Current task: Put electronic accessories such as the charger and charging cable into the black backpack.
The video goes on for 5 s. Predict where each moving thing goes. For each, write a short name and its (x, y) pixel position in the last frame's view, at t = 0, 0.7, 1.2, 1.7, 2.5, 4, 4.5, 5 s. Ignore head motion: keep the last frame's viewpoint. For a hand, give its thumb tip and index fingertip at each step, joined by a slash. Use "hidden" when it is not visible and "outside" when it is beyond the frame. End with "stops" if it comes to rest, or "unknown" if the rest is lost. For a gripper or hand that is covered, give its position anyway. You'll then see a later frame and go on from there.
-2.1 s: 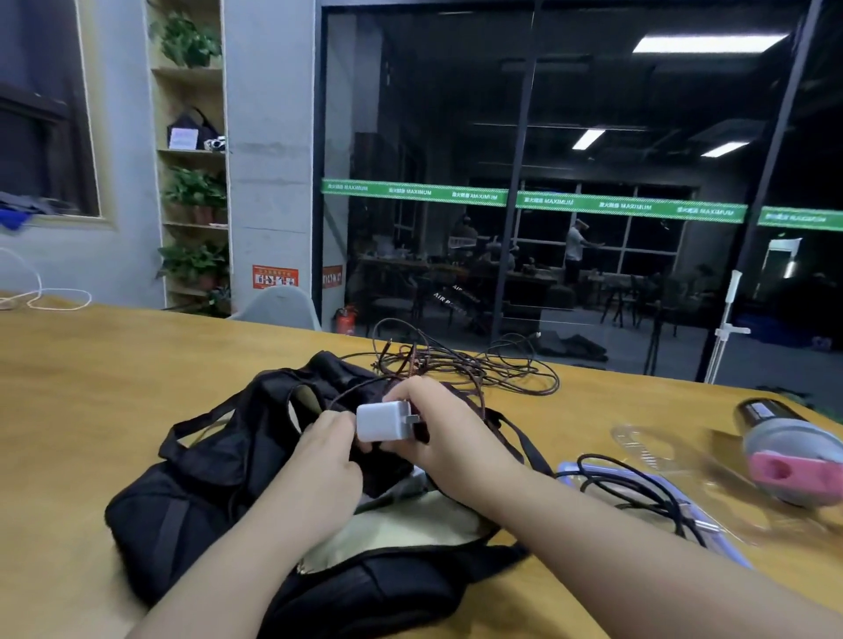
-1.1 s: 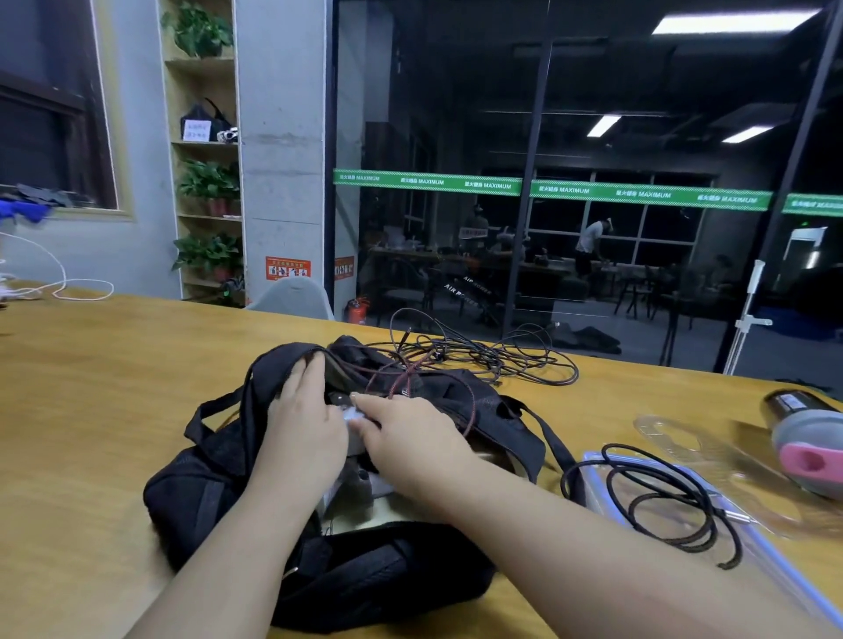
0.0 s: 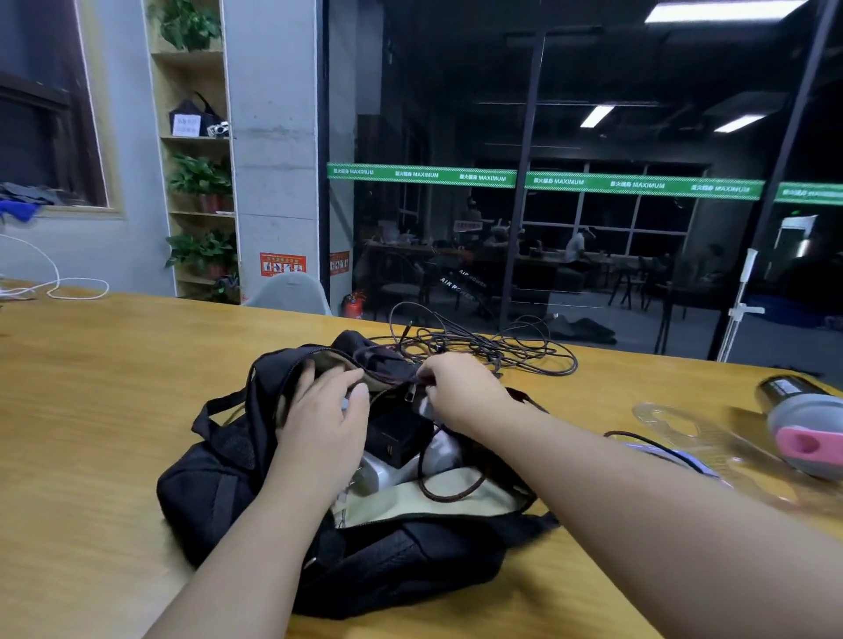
small coiled black cable: (659, 451) (659, 451) (659, 451) (659, 451) (688, 505) (415, 352) (391, 425) (345, 378)
left hand: (353, 380)/(364, 361) (339, 380)/(337, 295) (441, 447)/(443, 379) (458, 453)/(467, 441) (456, 444)/(462, 428) (313, 422)/(347, 385) (289, 412)/(317, 361) (289, 386)/(300, 303)
right hand: (433, 392)/(422, 379) (416, 392)/(402, 388) (448, 346)/(427, 336) (637, 512)/(618, 415) (647, 532)/(631, 461) (445, 362)/(436, 345) (422, 421)/(421, 408) (350, 376)/(367, 372)

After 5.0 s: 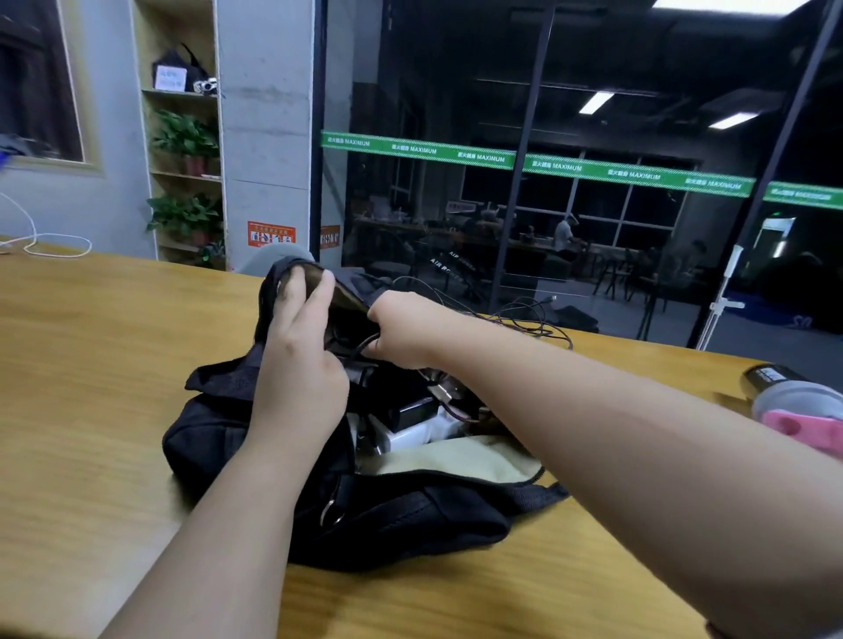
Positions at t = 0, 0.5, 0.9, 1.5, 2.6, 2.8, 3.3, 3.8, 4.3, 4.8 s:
black backpack: (353, 441) (359, 442) (355, 435) (364, 427) (375, 407) (375, 399) (385, 396) (388, 383) (390, 378) (388, 376)
small coiled black cable: (358, 345) (378, 356) hidden hidden hidden hidden hidden hidden hidden hidden
large tangled bundle of black cables: (507, 320) (507, 320) (507, 320) (507, 320) (507, 320) (507, 320) (507, 320) (507, 320) (457, 255) (454, 241)
left hand: (303, 350)/(317, 266) (315, 357)/(351, 285) (433, 396)/(461, 344) (463, 422)/(444, 394) (486, 380)/(508, 349) (462, 363)/(492, 345) (438, 348)/(421, 349) (432, 343)/(414, 358) stops
right hand: (362, 343)/(379, 340) (378, 377)/(380, 315) (532, 424)/(512, 379) (640, 454)/(640, 395) (643, 418)/(656, 356) (588, 375)/(601, 315) (481, 332)/(502, 293) (469, 361)/(468, 307) (456, 351)/(462, 335) (456, 349)/(469, 315)

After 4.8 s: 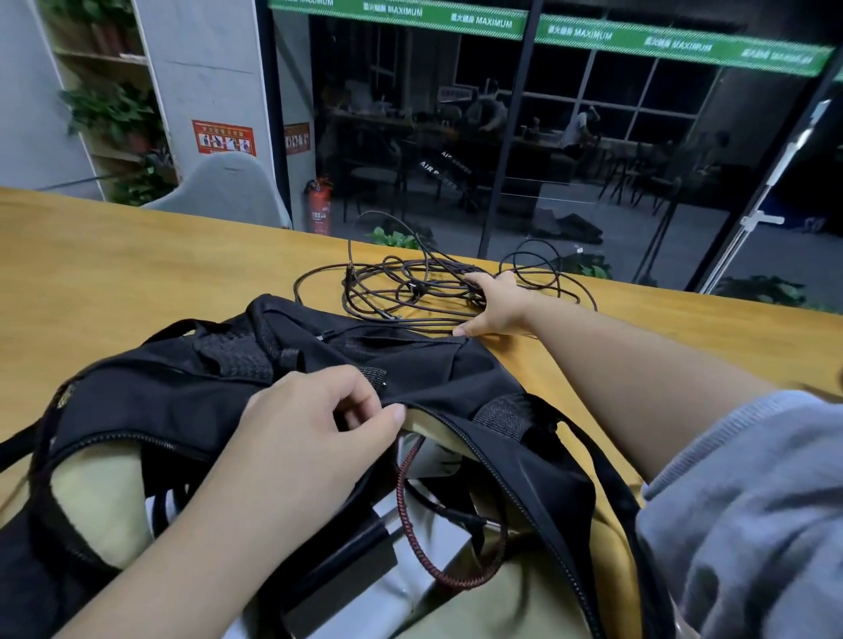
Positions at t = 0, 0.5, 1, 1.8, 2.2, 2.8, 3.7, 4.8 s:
black backpack: (316, 481) (312, 478) (310, 479) (317, 447) (308, 512) (297, 520) (324, 507) (283, 549)
large tangled bundle of black cables: (428, 287) (421, 288) (428, 285) (513, 82) (568, 8) outside hidden (671, 569)
left hand: (402, 396)/(375, 418) (402, 392)/(371, 418) (399, 389)/(369, 420) (414, 386)/(360, 402) (275, 422)/(133, 480) (161, 318)/(211, 289) (174, 343)/(240, 251) (51, 242)/(180, 138)
right hand: (448, 332)/(466, 274) (448, 333)/(462, 282) (464, 314)/(461, 285) (558, 105)/(551, 97) (660, 29)/outside outside unknown

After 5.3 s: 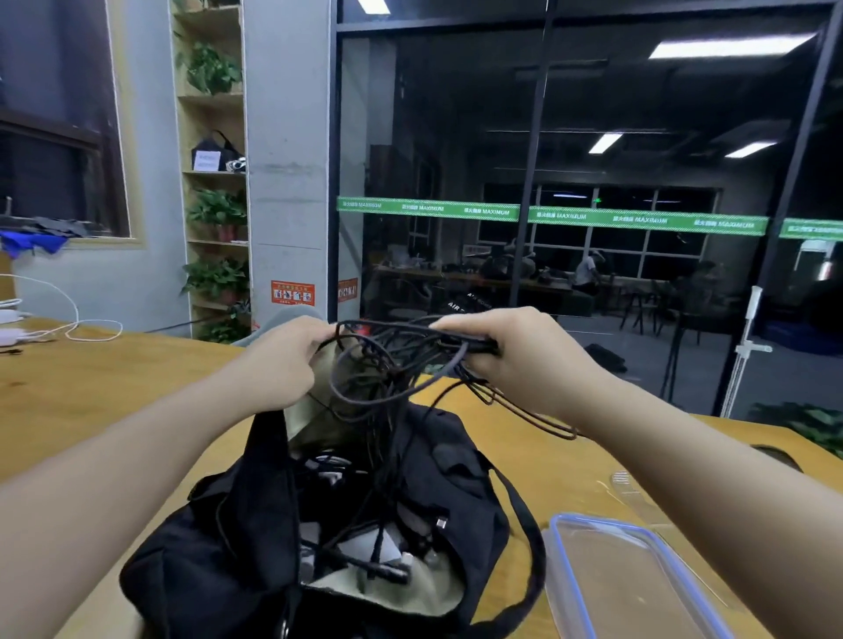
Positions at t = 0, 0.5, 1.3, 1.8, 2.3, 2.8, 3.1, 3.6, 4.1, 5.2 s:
black backpack: (329, 527) (327, 524) (328, 490) (352, 489) (340, 481) (339, 487) (346, 479) (348, 478) (344, 484) (359, 494)
large tangled bundle of black cables: (402, 389) (344, 420) (365, 428) (390, 454) (421, 472) (424, 477) (417, 458) (397, 443) (388, 465) (386, 482)
left hand: (304, 352)/(349, 337) (311, 371)/(333, 347) (310, 377)/(371, 323) (354, 433)/(396, 403) (363, 458)/(421, 426) (354, 457)/(423, 437) (402, 426)/(410, 381) (391, 395)/(359, 430) (380, 403)/(345, 438) (397, 409)/(369, 412)
right hand: (468, 345)/(423, 323) (399, 384)/(351, 374) (367, 419)/(368, 390) (381, 499)/(400, 445) (427, 462)/(453, 417) (430, 473)/(445, 471) (426, 439)/(438, 445) (440, 331)/(429, 355) (416, 505)/(433, 480) (476, 450)/(448, 392)

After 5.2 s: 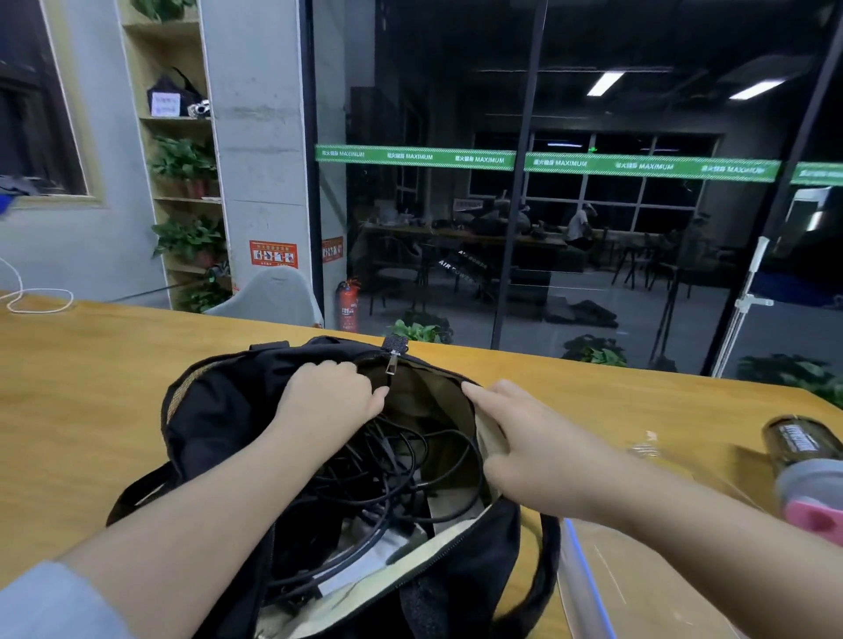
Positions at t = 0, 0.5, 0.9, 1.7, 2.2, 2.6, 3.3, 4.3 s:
black backpack: (336, 501) (339, 506) (325, 521) (314, 551) (317, 548) (314, 549) (368, 499) (325, 494)
large tangled bundle of black cables: (369, 487) (383, 484) (377, 455) (356, 497) stops
left hand: (382, 392)/(348, 396) (382, 560)/(420, 460) (398, 503)/(413, 449) (302, 475)/(245, 460) (248, 518)/(200, 487) (307, 406)/(279, 437) (404, 357)/(422, 306) (403, 382)/(401, 383)
right hand: (480, 448)/(444, 374) (476, 435)/(452, 364) (486, 420)/(446, 354) (474, 463)/(485, 478) (475, 436)/(469, 463) (453, 414)/(476, 440) (438, 391)/(446, 410) (404, 392)/(381, 399)

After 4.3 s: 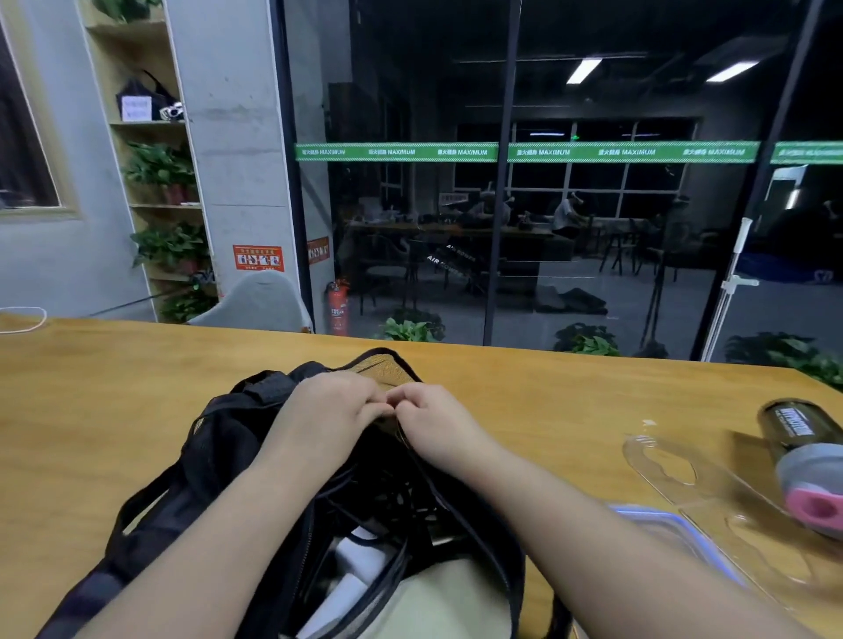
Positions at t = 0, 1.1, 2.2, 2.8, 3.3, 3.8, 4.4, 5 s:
black backpack: (316, 514) (304, 539) (293, 576) (275, 618) (291, 611) (290, 613) (290, 542) (189, 499)
left hand: (393, 390)/(390, 391) (390, 427)/(390, 431) (325, 517)/(322, 520) (326, 496)/(326, 498) (189, 595)/(181, 603) (305, 611)/(305, 610) (496, 572)/(476, 497) (314, 503)/(349, 443)
right hand: (394, 400)/(370, 409) (389, 402)/(396, 416) (442, 333)/(449, 333) (361, 500)/(331, 483) (379, 452)/(369, 451) (398, 515)/(384, 489) (515, 482)/(493, 449) (470, 533)/(444, 493)

